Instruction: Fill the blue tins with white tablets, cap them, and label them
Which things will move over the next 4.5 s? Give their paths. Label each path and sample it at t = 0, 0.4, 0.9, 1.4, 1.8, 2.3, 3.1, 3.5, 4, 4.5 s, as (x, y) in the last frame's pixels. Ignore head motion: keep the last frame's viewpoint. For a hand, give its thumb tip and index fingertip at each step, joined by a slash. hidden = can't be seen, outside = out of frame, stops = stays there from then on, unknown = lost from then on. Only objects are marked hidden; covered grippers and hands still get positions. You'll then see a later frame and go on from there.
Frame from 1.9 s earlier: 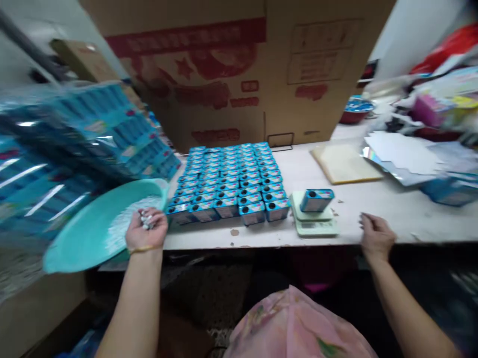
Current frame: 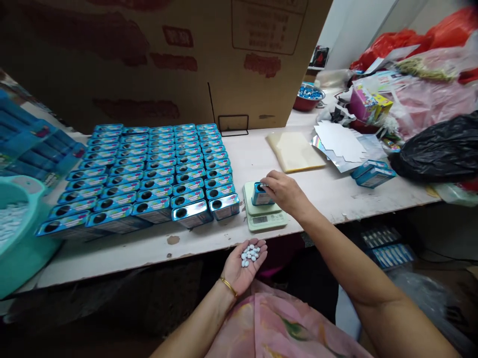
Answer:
handful of white tablets: (250, 255) (252, 257) (257, 270) (257, 271) (255, 265) (251, 264) (250, 266) (255, 266) (251, 268) (256, 276)
left hand: (250, 242)/(255, 240) (253, 245)/(257, 243) (261, 253)/(267, 253) (261, 254)/(267, 256) (260, 250)/(265, 249) (254, 249)/(262, 244) (254, 251)/(261, 247) (258, 253)/(265, 249) (255, 250)/(262, 247) (261, 256)/(270, 254)
right hand: (264, 185)/(261, 186) (264, 244)/(256, 237) (268, 272)/(260, 266) (267, 275)/(260, 271) (267, 266)/(260, 264) (269, 189)/(261, 187) (275, 190)/(268, 188) (279, 201)/(270, 200) (263, 261)/(252, 249) (264, 274)/(257, 270)

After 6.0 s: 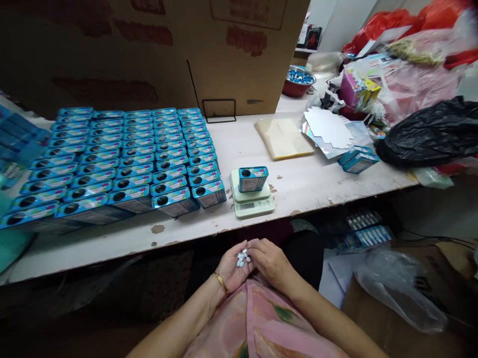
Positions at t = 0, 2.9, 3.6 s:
pale green digital scale: (252, 197) (299, 210) (388, 177)
left hand: (249, 241)/(255, 241) (284, 218)/(281, 207) (287, 205)/(289, 200)
right hand: (252, 258)/(246, 254) (322, 225)/(319, 216) (396, 186)/(398, 185)

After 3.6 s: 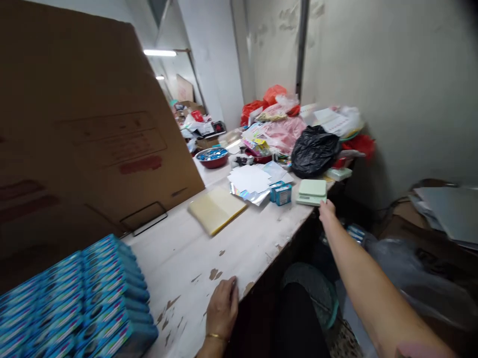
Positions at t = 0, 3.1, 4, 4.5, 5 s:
metal bowl of blue caps: hidden hidden (235, 255) (176, 280) (168, 278)

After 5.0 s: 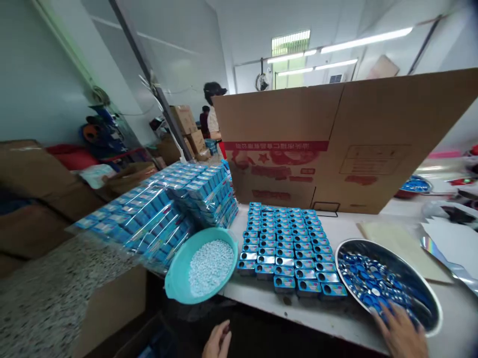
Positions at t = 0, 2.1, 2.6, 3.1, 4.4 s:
handful of blue caps: hidden hidden hidden (313, 252) (288, 226)
round blue cap: hidden hidden hidden (327, 234) (302, 207)
left hand: (227, 329)/(229, 316) (323, 244)/(331, 250) unknown
right hand: (384, 314)/(384, 302) (368, 254)/(367, 254) (319, 259)/(307, 247) (317, 235)/(316, 230) (297, 210)/(295, 208)

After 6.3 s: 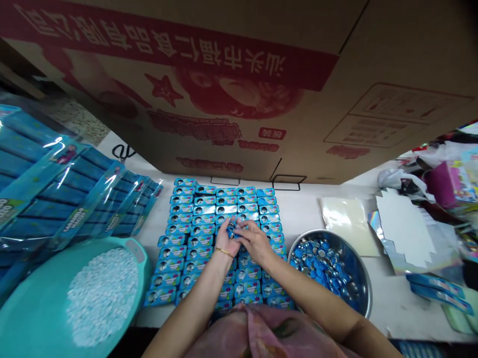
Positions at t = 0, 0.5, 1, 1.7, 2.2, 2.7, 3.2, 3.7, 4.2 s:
handful of blue caps: (233, 230) (238, 234) (235, 238) (238, 245) (247, 249) (241, 253) (242, 256) (226, 293) (245, 284)
left hand: (230, 220)/(233, 219) (232, 224)/(236, 223) (233, 226)/(237, 227) (235, 228)/(242, 231) (250, 234)/(253, 235) (247, 240)/(247, 236) (247, 246)/(243, 244) (235, 277)/(230, 275) (248, 265)/(250, 265)
right hand: (236, 240)/(229, 234) (251, 230)/(248, 224) (266, 213)/(264, 211) (244, 230)/(241, 227) (257, 234)/(259, 236) (266, 225)/(263, 224) (265, 216)/(261, 208) (263, 223)/(261, 213) (259, 260)/(255, 258)

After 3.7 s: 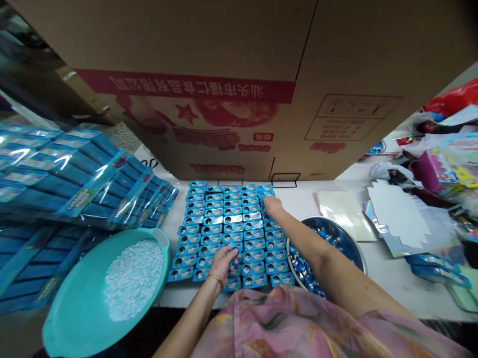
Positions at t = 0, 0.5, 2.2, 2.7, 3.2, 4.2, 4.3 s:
handful of blue caps: (233, 262) (249, 255) (248, 240) (256, 245) (248, 245) (251, 253) (252, 253)
left hand: (240, 248)/(236, 249) (251, 240)/(252, 242) (248, 238)/(249, 233) (255, 241)/(256, 239) (249, 239)/(250, 237) (251, 251)/(250, 248) (250, 251)/(250, 248)
right hand: (263, 211)/(261, 203) (260, 238)/(256, 238) unknown

